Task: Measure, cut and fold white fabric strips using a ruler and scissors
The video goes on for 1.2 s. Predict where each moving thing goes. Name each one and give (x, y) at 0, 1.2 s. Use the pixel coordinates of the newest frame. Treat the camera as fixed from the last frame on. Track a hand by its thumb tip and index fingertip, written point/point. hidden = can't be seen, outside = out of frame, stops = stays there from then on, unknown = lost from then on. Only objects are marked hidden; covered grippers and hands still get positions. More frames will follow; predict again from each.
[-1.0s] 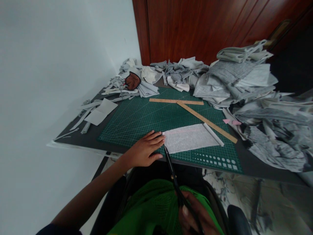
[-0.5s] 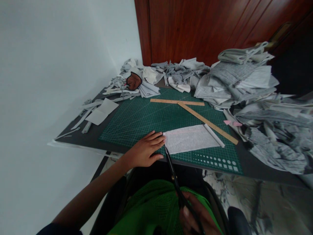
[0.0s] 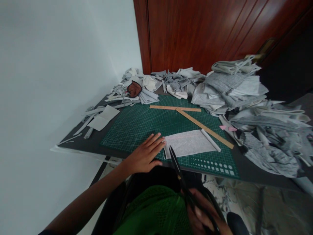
black scissors: (181, 178) (196, 171)
left hand: (162, 162)/(167, 145) (134, 172)/(137, 153)
right hand: (197, 208)/(188, 196) (205, 189)/(198, 178)

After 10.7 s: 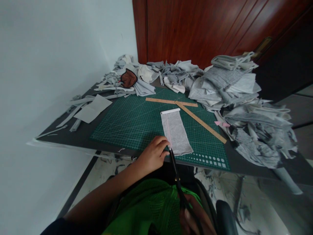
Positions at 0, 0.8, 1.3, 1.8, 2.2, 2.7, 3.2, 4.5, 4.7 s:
white fabric strip: (177, 133) (178, 133) (177, 133) (177, 134) (177, 134) (177, 134) (177, 134) (178, 143) (178, 144)
left hand: (168, 151)/(171, 149) (166, 149)/(172, 151) (165, 154)/(173, 155) (166, 155)/(172, 156) (167, 154)/(172, 157) (167, 155)/(173, 157) (167, 155)/(172, 157) (169, 165)/(172, 170) (172, 170)/(172, 169)

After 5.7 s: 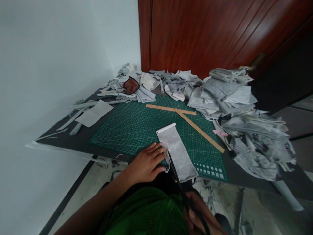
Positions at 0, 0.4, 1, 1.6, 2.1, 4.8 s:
white fabric strip: (176, 152) (176, 153) (176, 152) (175, 151) (174, 150) (181, 162)
left hand: (165, 169)/(168, 157) (166, 163)/(166, 150) (165, 163)/(164, 153) (166, 172)/(168, 159) (166, 172)/(168, 160) (170, 171)/(169, 152)

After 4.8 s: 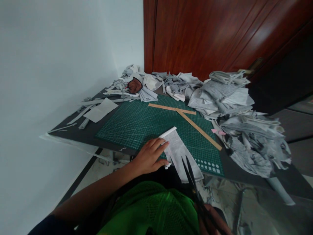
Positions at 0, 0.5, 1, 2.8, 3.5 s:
black scissors: hidden hidden (174, 180) hidden (169, 171)
left hand: (169, 163)/(169, 147) (166, 147)/(167, 147) (165, 150)/(166, 145) (166, 157)/(164, 150) (166, 157)/(164, 151)

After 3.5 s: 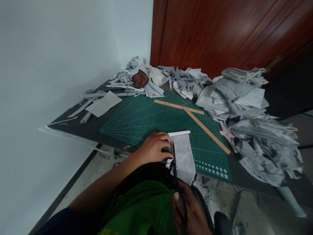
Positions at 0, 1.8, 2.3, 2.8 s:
black scissors: (176, 174) hidden hidden (180, 181)
left hand: (172, 158)/(170, 151) (173, 148)/(177, 143) (165, 139)/(172, 140) (168, 155)/(172, 141)

